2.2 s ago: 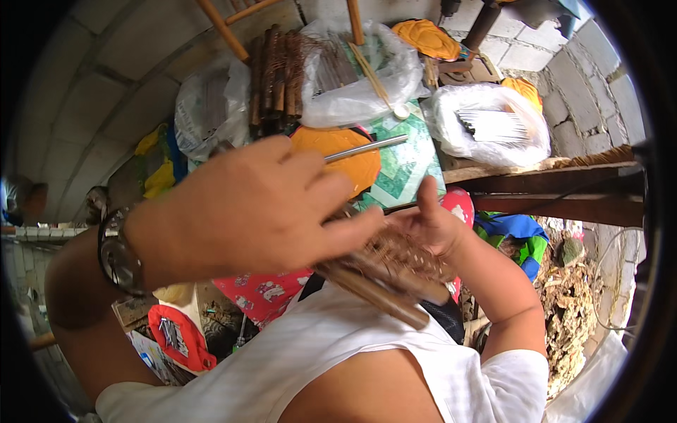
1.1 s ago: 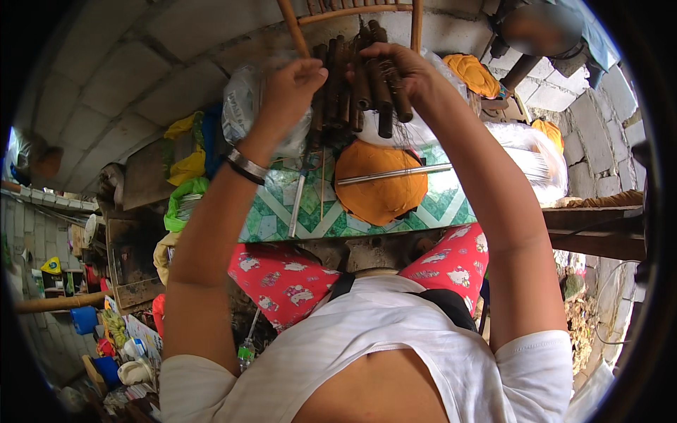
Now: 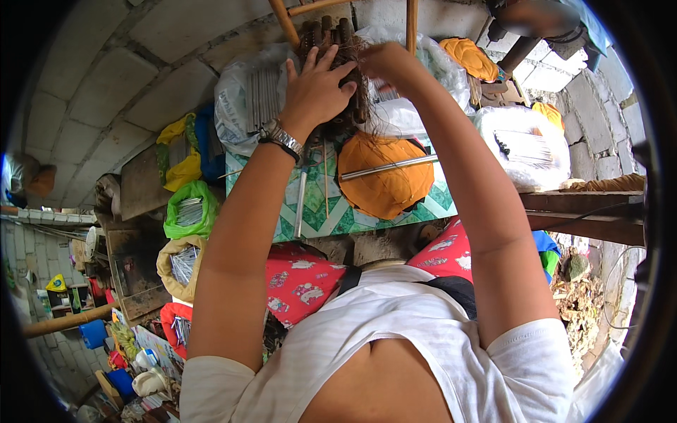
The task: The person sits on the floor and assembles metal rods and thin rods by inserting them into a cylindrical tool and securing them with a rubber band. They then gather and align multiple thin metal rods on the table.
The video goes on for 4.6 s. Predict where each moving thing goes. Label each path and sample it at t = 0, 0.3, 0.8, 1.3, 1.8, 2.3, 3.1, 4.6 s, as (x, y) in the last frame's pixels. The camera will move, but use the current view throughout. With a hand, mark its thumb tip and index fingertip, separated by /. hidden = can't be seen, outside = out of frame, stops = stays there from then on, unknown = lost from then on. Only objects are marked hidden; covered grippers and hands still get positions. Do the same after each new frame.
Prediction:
bundle of bamboo tubes with copper wire: (341, 74) (341, 70) (340, 69) (341, 59) (342, 68) (340, 69) (343, 68) (348, 75)
brown bamboo tube with holes: hidden hidden hidden hidden hidden (308, 73) (283, 60) (370, 178)
left hand: (351, 83)/(350, 62) (353, 83)/(352, 62) (355, 84)/(351, 67) (352, 85)/(349, 69) (323, 76)/(314, 62) (315, 98)/(292, 104) (285, 67)/(274, 56) (265, 221)/(217, 179)
right hand: (361, 72)/(358, 58) (364, 124)/(372, 103) (382, 106)/(381, 102) (360, 39)/(358, 28) (361, 60)/(359, 54) (367, 91)/(365, 84) (351, 106)/(351, 86) (464, 187)/(446, 155)

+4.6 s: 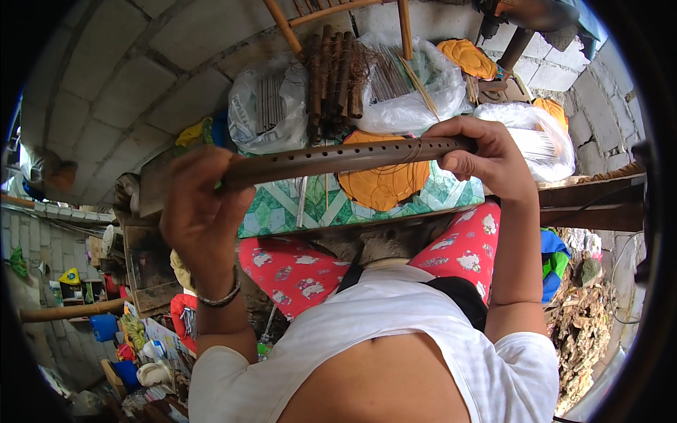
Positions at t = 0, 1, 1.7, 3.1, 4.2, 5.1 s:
brown bamboo tube with holes: (344, 158) (310, 156) (329, 158) (275, 209) (309, 200) (302, 208)
long silver metal tube: (395, 161) (395, 161) (395, 161) (395, 161) (395, 161) (371, 143)
strand of copper wire: (407, 159) hidden hidden (353, 233) hidden hidden
left hand: (253, 192)/(216, 155) (203, 177)/(210, 159) (224, 162)/(221, 132) (276, 148)/(291, 141) (244, 183)/(262, 168) (280, 176)/(307, 168)
right hand: (442, 168)/(427, 142) (398, 221)/(393, 201) (441, 172)/(423, 157) (383, 253)/(377, 240) (354, 248)/(350, 232) (397, 154)/(394, 144)

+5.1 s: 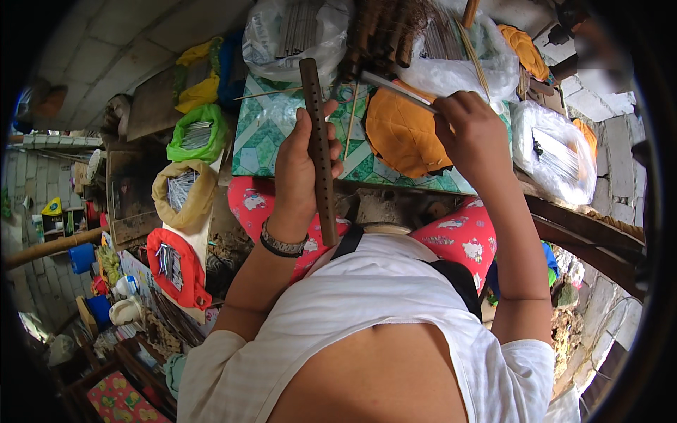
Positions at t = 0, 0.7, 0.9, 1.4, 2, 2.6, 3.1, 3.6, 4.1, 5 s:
brown bamboo tube with holes: (319, 153) (366, 172) (367, 180) (352, 190) (318, 192) (293, 196) (284, 208) (292, 204) (296, 204) (298, 200)
long silver metal tube: (415, 98) (377, 182) (378, 188) (366, 194) (333, 193) (309, 197) (297, 209) (306, 205) (311, 205) (312, 201)
short silver metal tube: (318, 137) (318, 137) (318, 137) (318, 137) (318, 137) (318, 137) (339, 157) (486, 53) (458, 42) (458, 42)
left hand: (302, 110)/(333, 107) (388, 146)/(392, 153) (391, 160)/(390, 165) (375, 171)/(373, 180) (332, 169)/(335, 179) (299, 166)/(305, 177) (285, 178)/(294, 188) (298, 175)/(304, 185) (303, 174)/(309, 185) (306, 171)/(311, 181)
right hand: (441, 120)/(441, 109) (380, 183)/(375, 181) (380, 193)/(374, 191) (395, 110)/(395, 102) (349, 92)/(350, 83) (368, 116)/(351, 102) (352, 147)/(334, 134) (493, 63)/(484, 54) (454, 82)/(442, 72) (421, 172)/(414, 159)

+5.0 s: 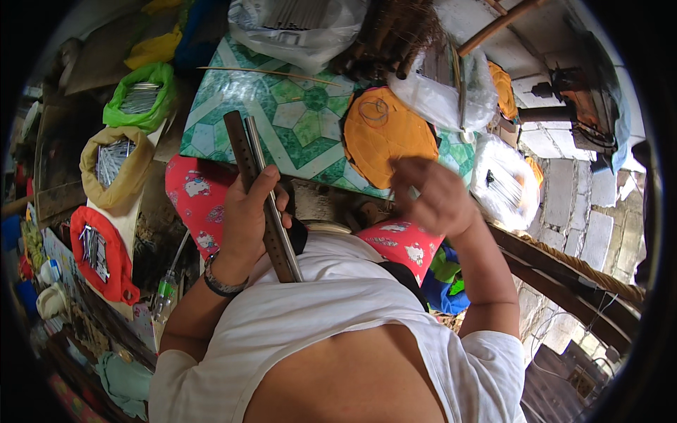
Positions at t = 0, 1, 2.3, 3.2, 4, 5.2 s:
brown bamboo tube with holes: (258, 197) (266, 199) (255, 200) (256, 201) (270, 197) (285, 192)
long silver metal tube: (272, 199) (281, 203) (268, 204) (268, 204) (281, 201) (299, 198)
left hand: (274, 165)/(274, 176) (282, 170)/(282, 181) (269, 172)/(272, 182) (268, 170)/(267, 183) (285, 165)/(282, 177) (305, 164)/(299, 181)
right hand: (398, 188)/(398, 176) (378, 118)/(368, 100) (329, 92)/(333, 86) (317, 110)/(320, 88) (458, 86)/(460, 88) (465, 116)/(465, 116)

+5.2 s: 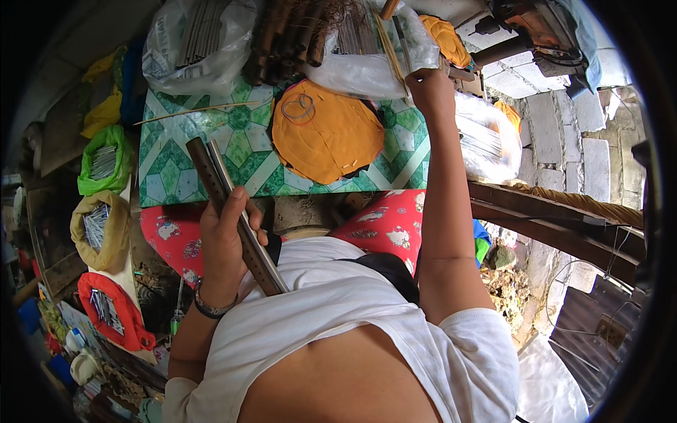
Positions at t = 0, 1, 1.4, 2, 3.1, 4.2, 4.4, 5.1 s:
brown bamboo tube with holes: (231, 217) (238, 210) (253, 208) (265, 188) (283, 207) (304, 217) (304, 215) (313, 221)
long silver metal tube: (244, 218) (253, 210) (267, 209) (282, 195) (298, 215) (319, 223) (317, 220) (325, 229)
blue rubber band: (297, 107) (297, 107) (304, 104) (296, 150) (370, 173) (356, 158) (350, 155) (343, 174)
left hand: (239, 185)/(242, 201) (249, 176)/(251, 189) (268, 177)/(268, 187) (291, 167)/(295, 162) (313, 201)/(311, 205) (331, 217)/(327, 222) (329, 211)/(331, 208) (338, 221)/(332, 241)
right hand: (409, 79)/(410, 79) (394, 80)/(401, 77) (311, 109)/(314, 103) (315, 150)/(318, 147) (340, 161)/(341, 190) (343, 205)/(305, 135) (338, 197)/(304, 137) (334, 201)/(320, 166)

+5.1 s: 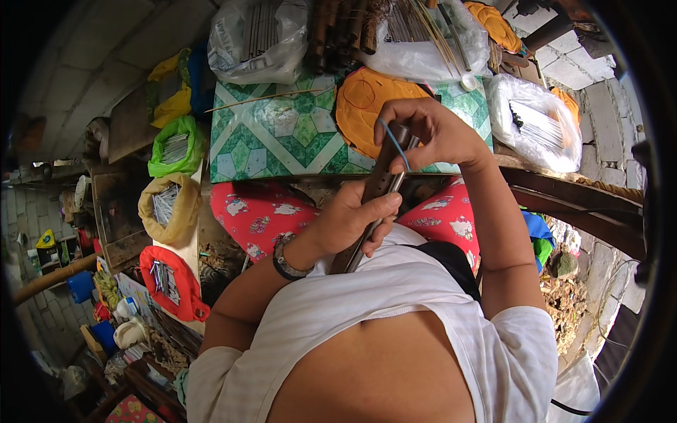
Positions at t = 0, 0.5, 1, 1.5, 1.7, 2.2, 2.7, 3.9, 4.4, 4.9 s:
brown bamboo tube with holes: (372, 195) (372, 189) (373, 181) (391, 199) (393, 201) (397, 201) (389, 193) (383, 182) (361, 142) (375, 127)
long silver metal tube: (383, 203) (384, 197) (387, 188) (401, 207) (403, 210) (407, 210) (399, 202) (396, 190) (376, 150) (390, 115)
blue rubber band: (396, 144) (407, 145) (426, 138) (420, 156) (428, 160) (426, 154) (424, 148) (413, 134) (372, 61) (367, 41)
left hand: (395, 196)/(390, 216) (393, 186)/(390, 203) (394, 172)/(391, 195) (416, 200)/(406, 209) (421, 202)/(407, 212) (424, 202)/(413, 208) (414, 191)/(404, 202) (404, 175)/(399, 193) (384, 111)/(388, 132) (381, 71)/(397, 96)
right hand: (391, 174)/(377, 141) (430, 166)/(430, 172) (473, 155)/(459, 169) (416, 129)/(400, 135) (424, 134)/(425, 140) (427, 144)/(433, 139) (433, 143)/(441, 149) (429, 150)/(435, 131) (429, 130)/(413, 131) (390, 152)/(372, 177)

